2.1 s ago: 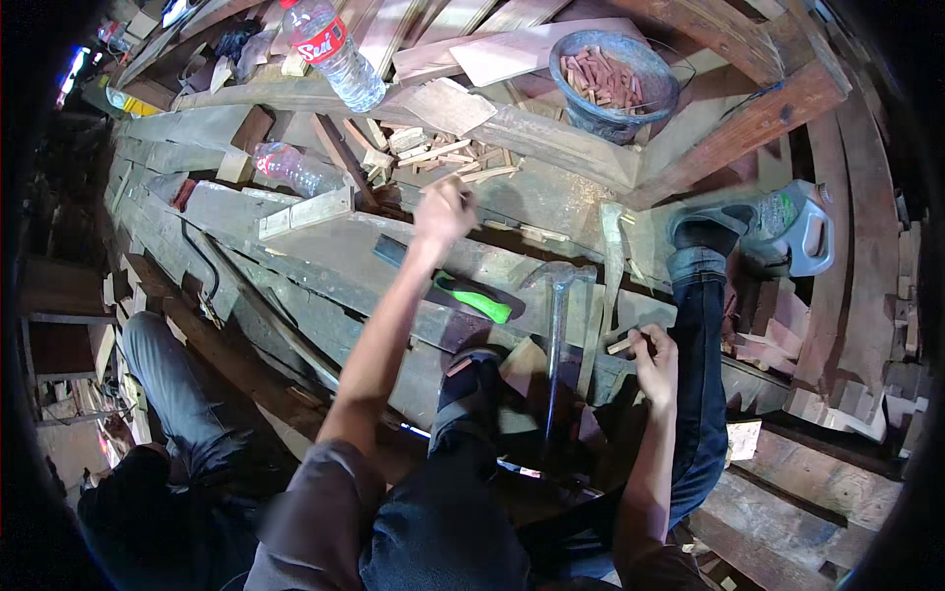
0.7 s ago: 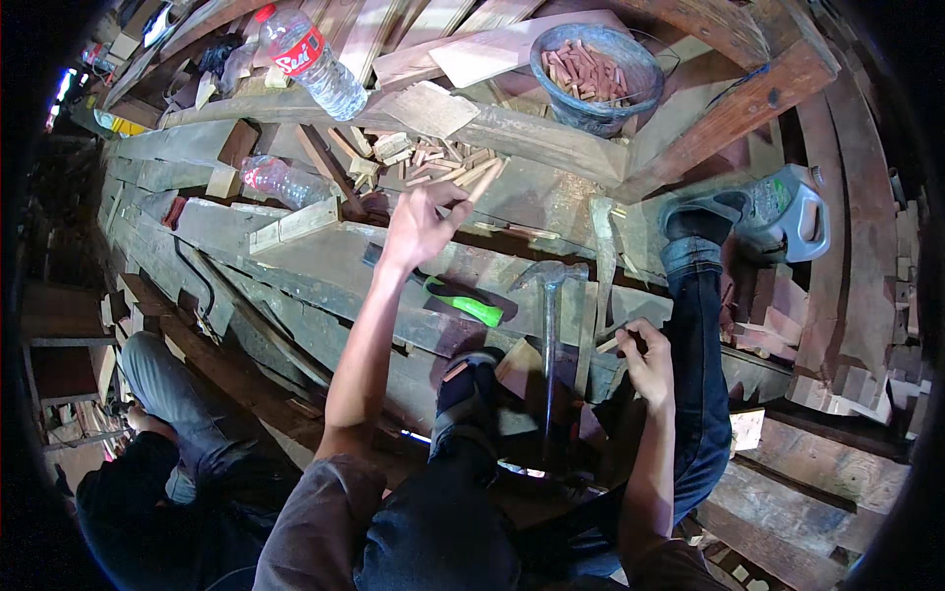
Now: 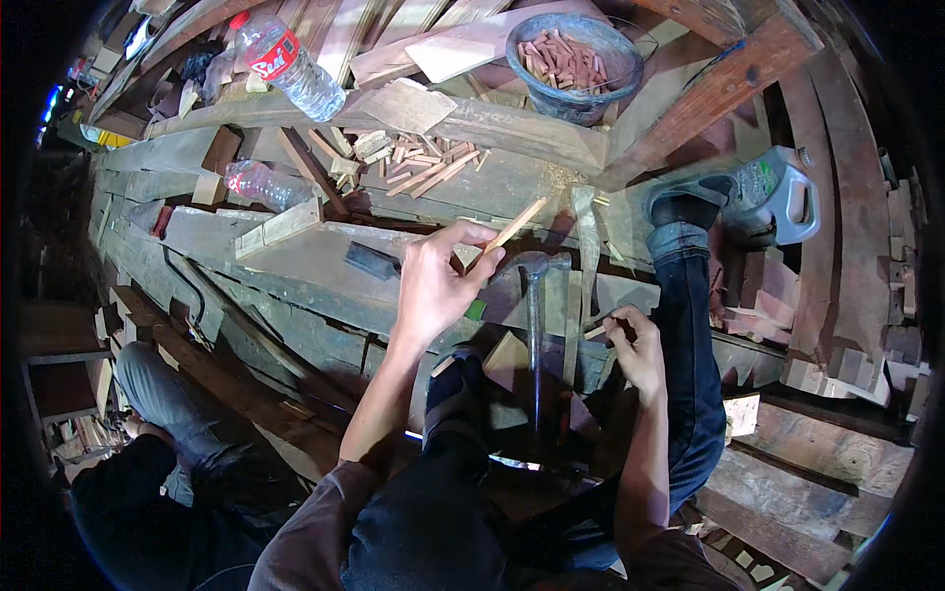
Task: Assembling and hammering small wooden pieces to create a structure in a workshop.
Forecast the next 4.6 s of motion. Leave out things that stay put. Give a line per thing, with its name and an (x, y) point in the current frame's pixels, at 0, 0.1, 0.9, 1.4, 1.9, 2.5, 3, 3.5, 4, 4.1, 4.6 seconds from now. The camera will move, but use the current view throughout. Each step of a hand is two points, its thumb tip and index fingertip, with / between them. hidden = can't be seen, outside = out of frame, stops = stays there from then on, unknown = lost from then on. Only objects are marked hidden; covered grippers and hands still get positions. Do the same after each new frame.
short pointed wooden stick: (511, 230) (512, 235) (533, 224) (479, 200) stops
long thin wooden stick: hidden hidden hidden hidden hidden hidden (344, 134) (440, 200) (483, 219) (484, 220) (481, 299)
left hand: (497, 253)/(491, 239) (498, 258)/(491, 243) (511, 243)/(502, 224) (437, 194)/(417, 177) (390, 147)/(364, 128) (358, 122)/(362, 131) (366, 124)/(359, 134) (363, 203)/(364, 194) (411, 215)/(410, 191) (413, 218)/(411, 192) (407, 254)/(410, 220)
right hand: (608, 323)/(612, 324) (608, 324)/(612, 324) (617, 325)/(615, 322) (620, 327)/(618, 321) stops

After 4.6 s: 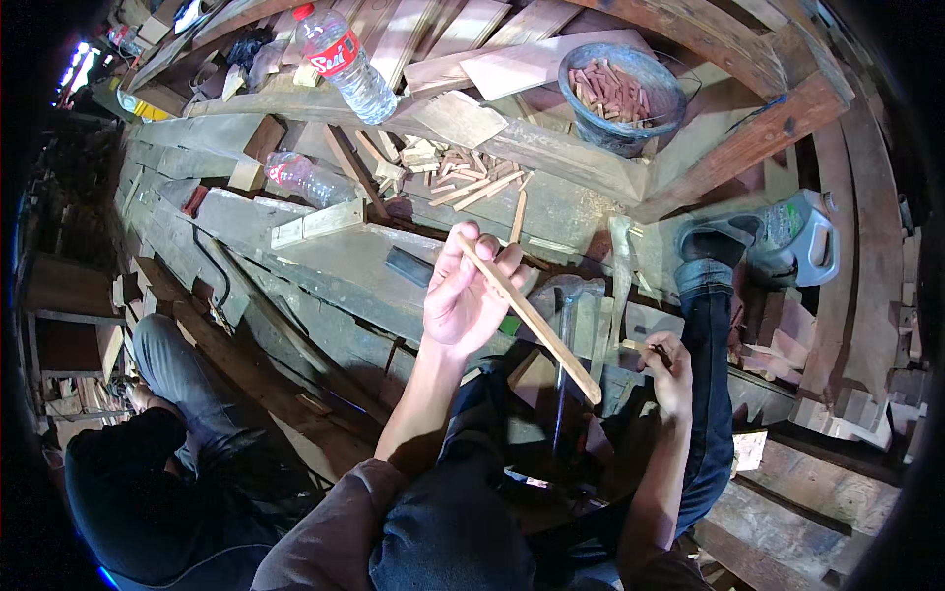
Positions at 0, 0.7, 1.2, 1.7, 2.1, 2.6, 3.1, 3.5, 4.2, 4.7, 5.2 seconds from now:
long thin wooden stick: (529, 315) (581, 326) (712, 540) (708, 517) (713, 529) (718, 532) (730, 531) (730, 528) (694, 523) (692, 503) (693, 501)
small wooden peg: (633, 346) (668, 348) (737, 420) (746, 463) (738, 475) (735, 501) (738, 511) (739, 508) (733, 494) (733, 462) (732, 462)
left hand: (462, 265)/(469, 233) (507, 279)/(518, 238) (798, 511)/(830, 442) (731, 509)/(745, 479) (737, 518)/(751, 483) (721, 552)/(754, 526) (718, 558)/(754, 536) (719, 554)/(754, 531) (728, 516)/(748, 487) (733, 488)/(751, 449) (729, 483)/(749, 446)
right hand: (648, 355)/(649, 347) (681, 357)/(682, 350) (742, 433)/(747, 423) (736, 480)/(749, 462) (714, 500)/(737, 476) (709, 523)/(732, 500) (707, 532)/(735, 509) (707, 532)/(732, 509) (717, 504)/(729, 479) (692, 488)/(706, 462) (693, 487)/(706, 470)

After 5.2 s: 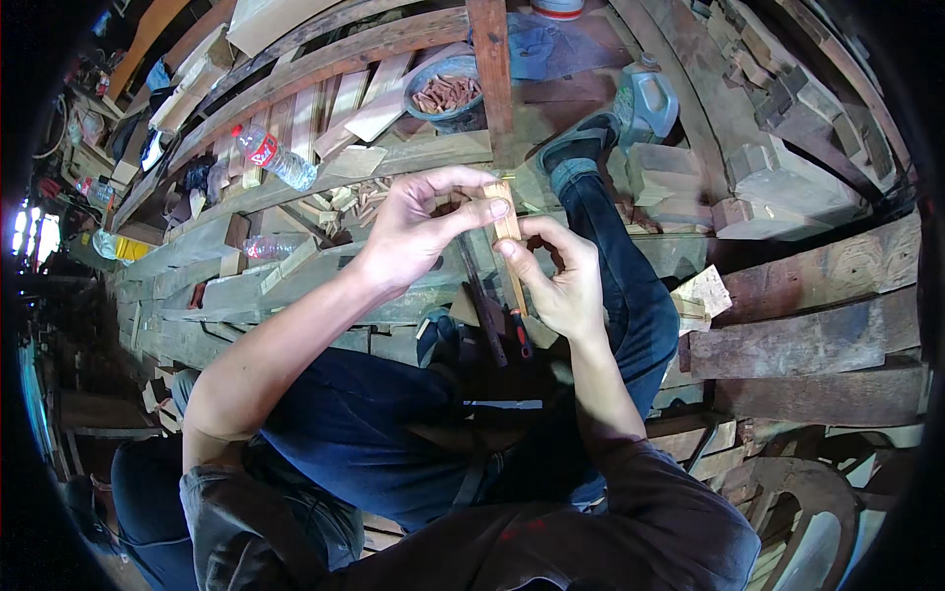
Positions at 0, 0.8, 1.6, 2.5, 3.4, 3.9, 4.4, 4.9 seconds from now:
long thin wooden stick: (509, 254) (509, 221) (485, 244) (498, 229) (454, 139) (505, 239) (518, 253) (518, 263)
small wooden peg: (506, 208) (511, 207) hidden (464, 215) hidden hidden hidden hidden
left hand: (495, 212)/(499, 188) (486, 196)/(483, 210) (470, 247)/(455, 250) (459, 232)/(458, 221) (394, 149)/(395, 155) (488, 241)/(484, 226) (507, 259)/(498, 244) (504, 270)/(497, 255)
right hand: (503, 246)/(512, 234) (514, 237)/(522, 231) (498, 257)/(504, 248) (557, 253)/(569, 225) (596, 214)/(603, 210) (550, 251)/(550, 227) (533, 264)/(535, 251) (529, 274)/(532, 263)

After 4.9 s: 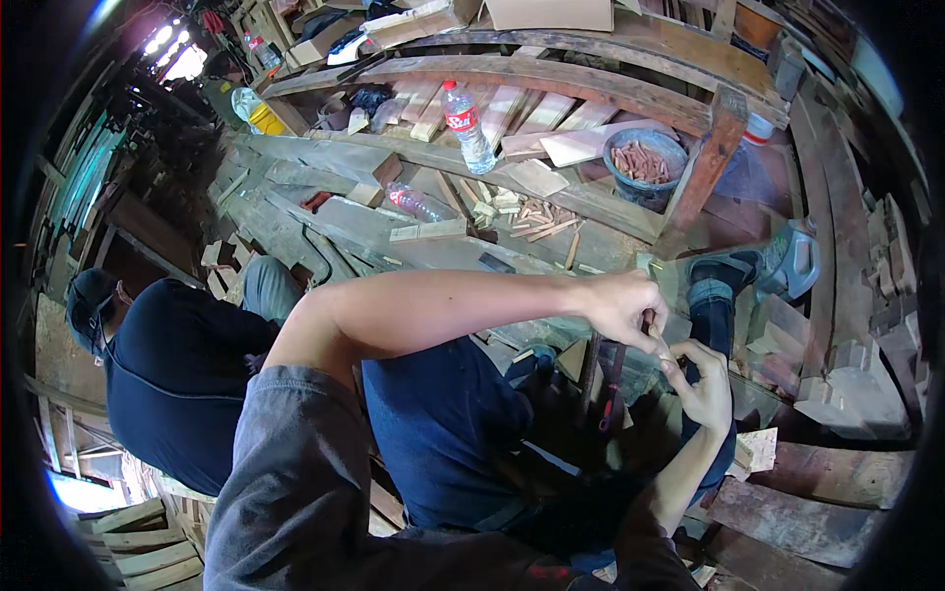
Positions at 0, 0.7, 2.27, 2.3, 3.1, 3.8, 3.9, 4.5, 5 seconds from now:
long thin wooden stick: (663, 352) (656, 367) (649, 242) (649, 242) (650, 242) (667, 260) (670, 261) (670, 267) (661, 238)
small wooden peg: hidden hidden (617, 238) (617, 238) (620, 239) (633, 254) (636, 254) hidden hidden
green-handled chisel: (502, 267) (502, 267) (502, 267) (502, 267) (502, 267) (502, 267) (502, 267) (502, 267) (527, 282)
left hand: (653, 352)/(651, 336) (638, 364)/(630, 352) (606, 243)/(597, 236) (607, 242)/(597, 237) (605, 242)/(596, 241) (624, 256)/(612, 265) (627, 257)/(616, 269) (627, 259)/(615, 269) (616, 232)/(609, 245)
right hand: (666, 365)/(671, 356) (653, 374)/(659, 364) (662, 346)/(672, 341) (658, 347)/(668, 342) (612, 357)/(622, 354) (630, 337)/(636, 339) (632, 333)/(638, 335) (602, 328)/(605, 319) (547, 321)/(555, 300)

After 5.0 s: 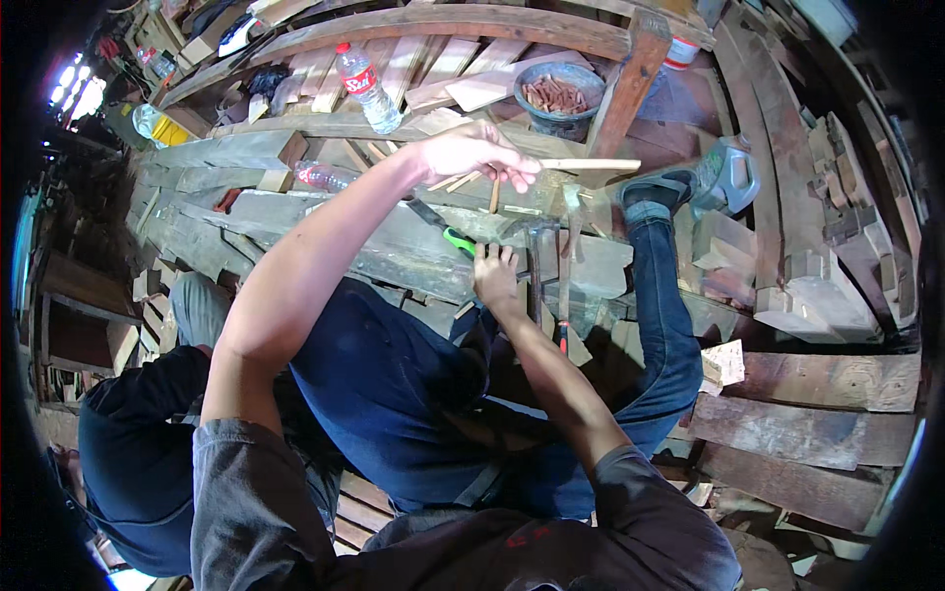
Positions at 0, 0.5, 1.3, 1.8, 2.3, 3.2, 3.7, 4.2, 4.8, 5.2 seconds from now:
long thin wooden stick: (585, 164) (562, 116) (578, 197) (457, 203) (434, 210) (430, 217) (432, 217) (428, 218) stops
green-handled chisel: (449, 233) (500, 250) (663, 298) (523, 200) (454, 183) (445, 195) (453, 188) (444, 197) (439, 198) (438, 202)
left hand: (534, 164)/(528, 179) (526, 124)/(525, 140) (523, 188)/(508, 203) (447, 235)/(452, 246) (440, 255)/(442, 266) stops
right hand: (477, 269)/(481, 246) (491, 253)/(505, 242) (735, 284)/(718, 259) (617, 211)/(594, 223) (505, 167)/(491, 186) (471, 172)/(463, 189) (504, 167)/(491, 179) (482, 178)/(471, 190) (466, 178)/(459, 193) (459, 183)/(454, 198)

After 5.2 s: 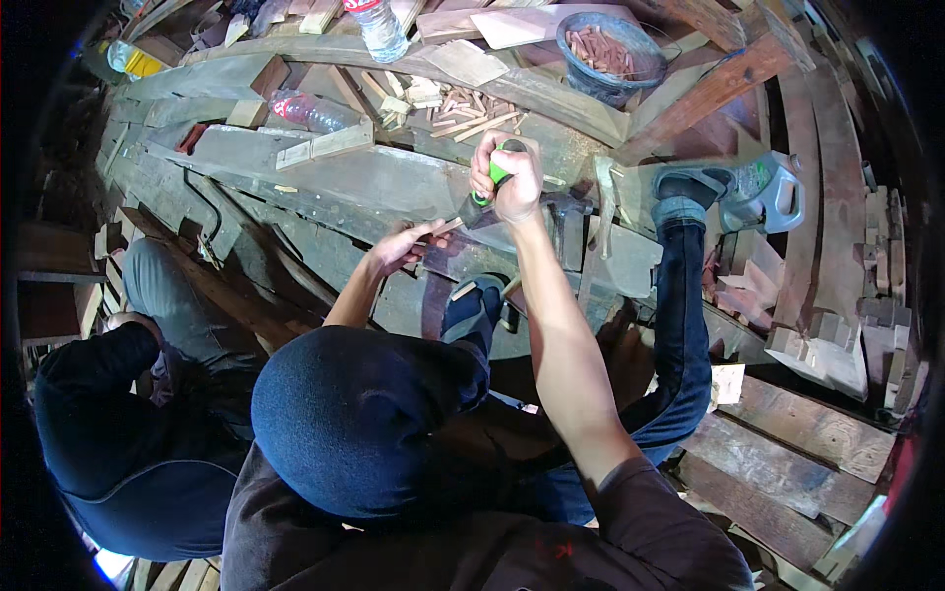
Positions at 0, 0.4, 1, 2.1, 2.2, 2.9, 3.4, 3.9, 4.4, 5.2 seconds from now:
small wooden peg: (442, 229) (429, 231) (419, 170) hidden hidden (421, 178) stops
green-handled chisel: (483, 197) (482, 198) (481, 198) (484, 171) (486, 169) (473, 164) (472, 163) (474, 160) (481, 165) (469, 160)
metal claw hammer: (565, 244) (565, 244) (565, 244) (565, 244) (565, 244) (565, 244) (559, 288) (654, 301) (628, 285) (611, 259)
left hand: (443, 224)/(448, 237) (438, 231)/(438, 231) (419, 185)/(407, 157) (518, 184)/(512, 167) (520, 180)/(512, 165) (507, 148)/(494, 162) (518, 145)/(492, 161) (506, 145)/(490, 158) (515, 156)/(493, 166) (498, 150)/(490, 161)
right hand: (498, 153)/(486, 168) (501, 156)/(488, 171) (502, 158)/(490, 174) (460, 174)/(462, 149) (462, 175)/(463, 144) (557, 337)/(580, 330) (548, 319)/(562, 322) (580, 323)/(584, 342) (601, 288)/(594, 309) (604, 290)/(609, 301)

